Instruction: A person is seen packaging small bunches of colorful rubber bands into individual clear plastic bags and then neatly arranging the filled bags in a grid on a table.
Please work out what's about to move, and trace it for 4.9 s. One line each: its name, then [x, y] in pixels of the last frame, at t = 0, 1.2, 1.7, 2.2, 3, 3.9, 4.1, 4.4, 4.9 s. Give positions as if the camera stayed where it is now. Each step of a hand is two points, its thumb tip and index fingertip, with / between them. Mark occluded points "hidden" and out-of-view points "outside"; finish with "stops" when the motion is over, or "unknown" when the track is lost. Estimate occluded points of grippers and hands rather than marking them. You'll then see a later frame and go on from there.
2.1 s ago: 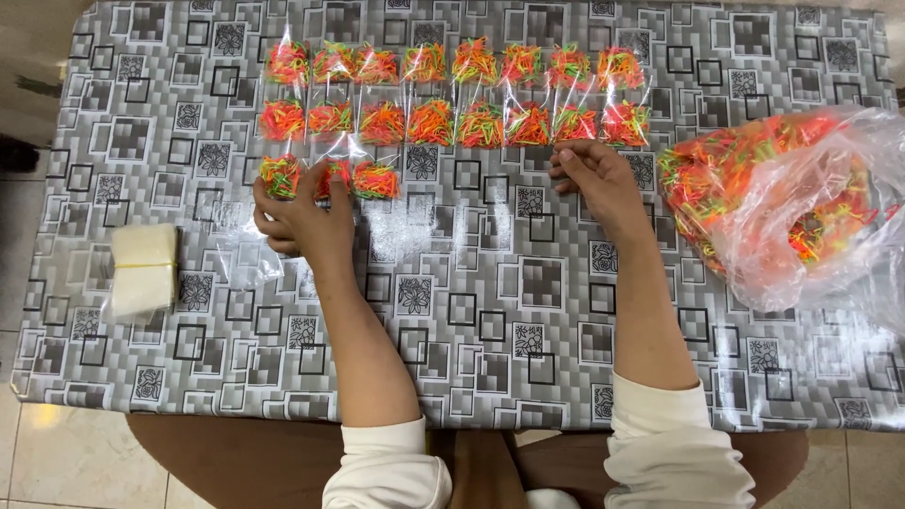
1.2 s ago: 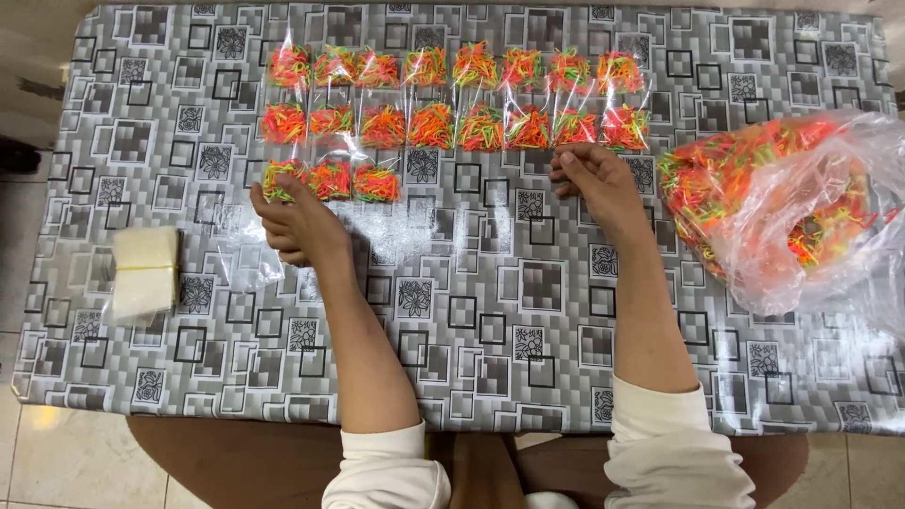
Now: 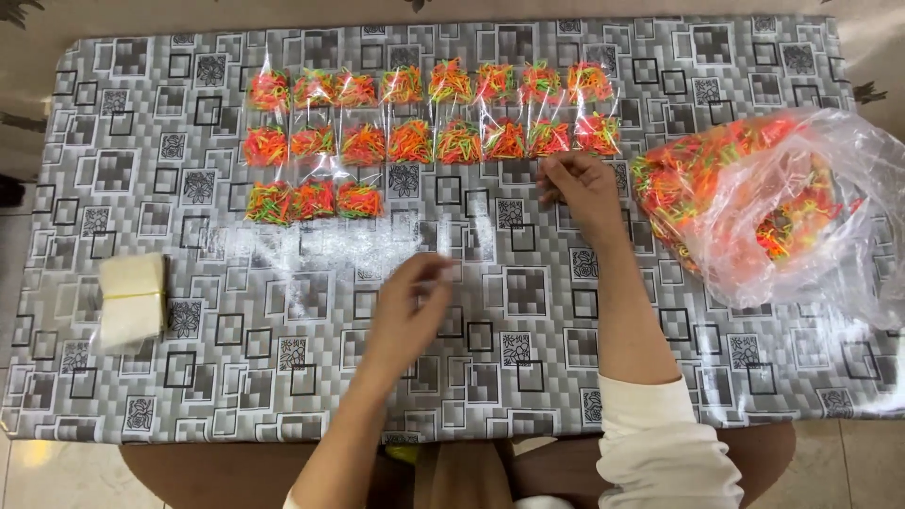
bunch of colorful rubber bands: hidden hidden hidden hidden hidden hidden [806, 203] [817, 188] [817, 202]
left hand: [448, 283]/[455, 262] [513, 194]/[513, 184] [514, 198]/[499, 170] [509, 192]/[508, 185] [495, 190]/[496, 182] stops
right hand: [551, 160]/[545, 165] [539, 180]/[529, 195] [557, 177]/[507, 185] [567, 171]/[517, 176] [773, 216]/[789, 217] [797, 210]/[803, 179] [803, 218]/[797, 225] [810, 195]/[828, 185] [805, 209]/[821, 206]

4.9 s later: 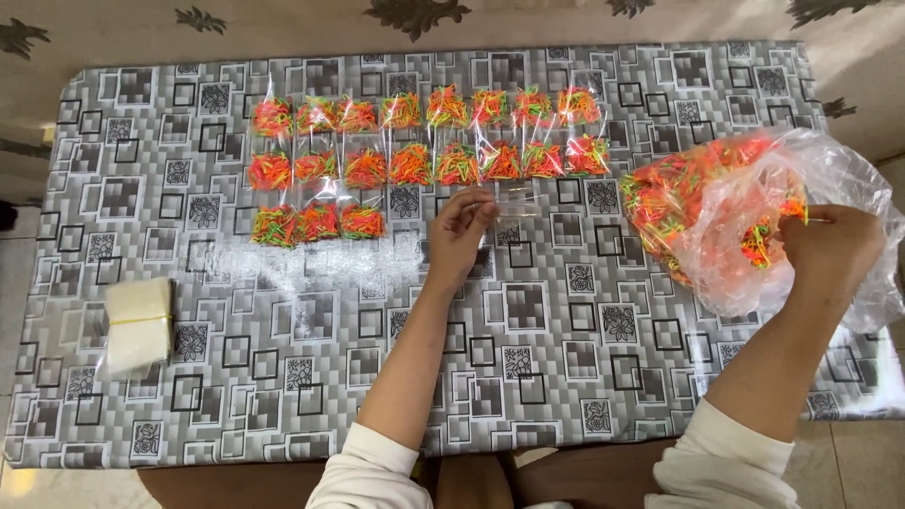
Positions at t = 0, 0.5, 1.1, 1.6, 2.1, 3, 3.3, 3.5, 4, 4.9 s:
bunch of colorful rubber bands: [795, 211] [828, 222] [744, 178] [553, 201] [531, 209] [513, 207] [502, 208] [502, 197] [505, 203] [506, 209]
left hand: [490, 209]/[491, 200] [491, 209]/[492, 202] [493, 209]/[494, 200] [503, 210]/[501, 201] [506, 212]/[505, 201] [498, 205]/[498, 195] [491, 207]/[489, 182] [487, 207]/[469, 161] [490, 208]/[472, 163] [491, 209]/[490, 177]
right hand: [784, 218]/[799, 215] [818, 228]/[823, 228] [726, 188]/[750, 179] [564, 209]/[557, 194] [535, 217]/[522, 201] [539, 185]/[533, 182] [522, 169]/[521, 215] [540, 161]/[517, 197] [559, 142]/[527, 175] [523, 163]/[502, 200]

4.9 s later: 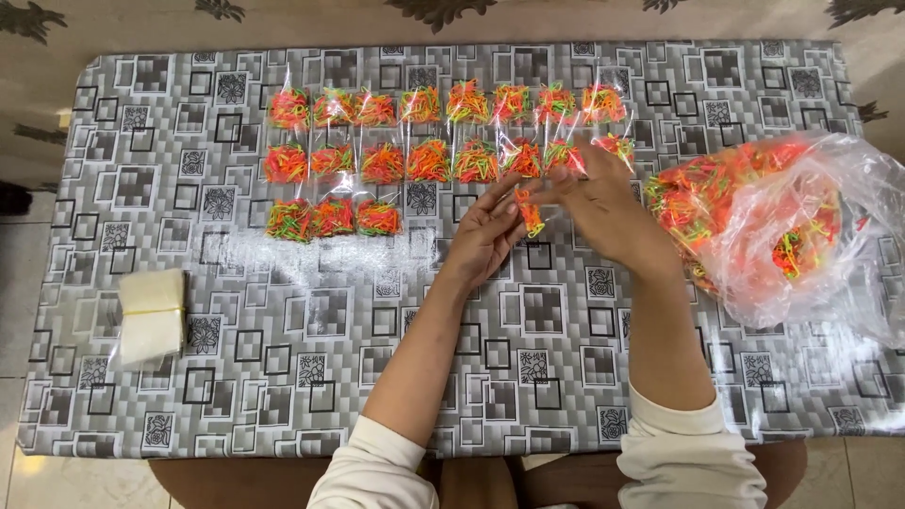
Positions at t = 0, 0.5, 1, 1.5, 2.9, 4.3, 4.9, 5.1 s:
bunch of colorful rubber bands: hidden hidden hidden hidden [600, 196] [548, 205] hidden hidden
left hand: [512, 210]/[512, 176] [533, 221]/[516, 172] [528, 220]/[512, 173] [525, 217]/[512, 175] [534, 226]/[522, 187] [522, 213]/[513, 180] stops
right hand: [556, 165]/[527, 202] [573, 158]/[537, 187] [822, 219]/[860, 185] [781, 234]/[774, 221] [590, 209]/[592, 190] [599, 154]/[568, 199] [564, 167]/[549, 223] [545, 178]/[553, 221]

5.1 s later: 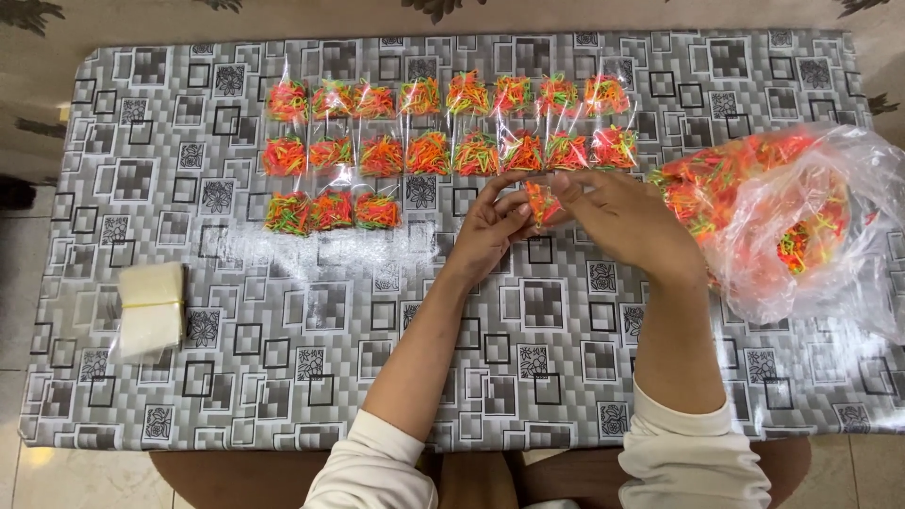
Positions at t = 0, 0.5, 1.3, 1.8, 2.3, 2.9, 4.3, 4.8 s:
right hand: [550, 171]/[557, 215] [566, 176]/[558, 222] [589, 151]/[559, 204] [549, 157]/[551, 221] [587, 145]/[557, 202] [541, 155]/[549, 193] [571, 148]/[553, 201] [576, 147]/[564, 211]

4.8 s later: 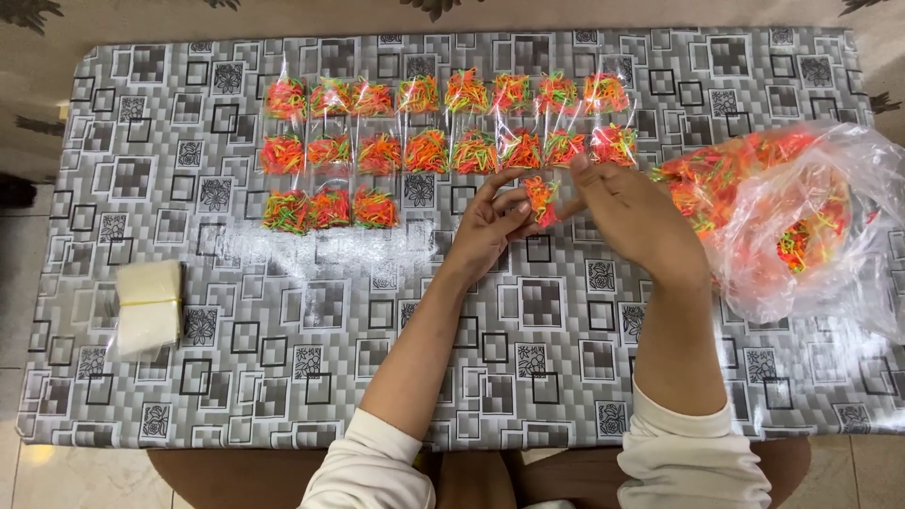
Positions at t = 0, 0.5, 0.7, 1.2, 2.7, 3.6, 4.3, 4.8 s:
small clear plastic bag: [552, 192] [553, 192] [550, 192] [553, 190] [543, 176] [542, 173] [536, 174] [536, 179]
bunch of colorful rubber bands: hidden hidden hidden hidden hidden [793, 228] [826, 211] [860, 192]
left hand: [525, 206]/[520, 171] [527, 206]/[521, 170] [526, 205]/[520, 166] [527, 205]/[522, 166] [518, 199]/[511, 157] [517, 198]/[510, 158] [512, 192]/[503, 155] [506, 196]/[502, 164]
right hand: [576, 147]/[564, 210] [583, 146]/[568, 200] [573, 150]/[562, 186] [607, 133]/[565, 179] [829, 172]/[819, 153] [792, 235]/[782, 227] [827, 211]/[822, 200] unknown

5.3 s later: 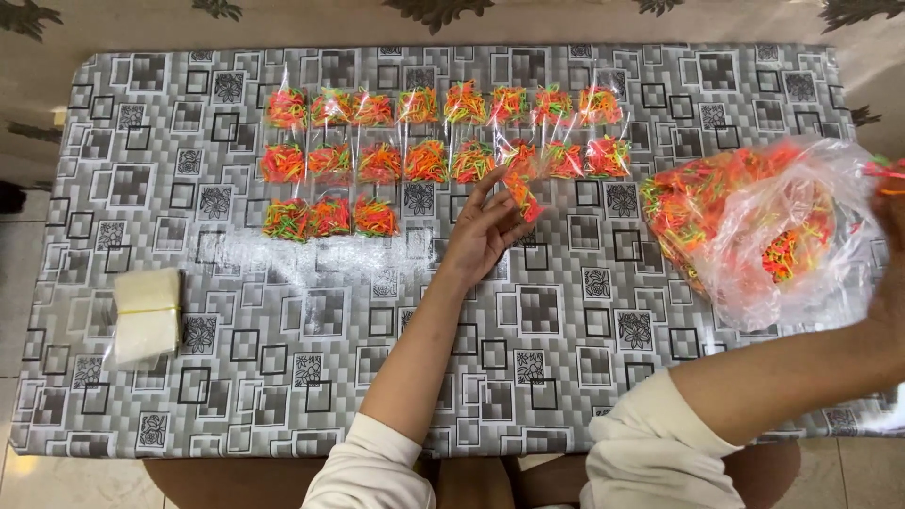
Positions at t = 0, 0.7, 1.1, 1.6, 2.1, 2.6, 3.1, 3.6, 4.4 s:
bunch of colorful rubber bands: [887, 175] [579, 183] [579, 194] [570, 190] [555, 197] hidden hidden hidden hidden
left hand: [507, 204]/[501, 171] [519, 206]/[513, 172] stops
right hand: [890, 196]/[902, 180] [578, 192]/[581, 168] [575, 197]/[578, 174] [580, 193]/[586, 177] [606, 156]/[593, 189] [588, 144]/[557, 187] [597, 154]/[560, 176] [593, 133]/[556, 193] [587, 136]/[545, 189]

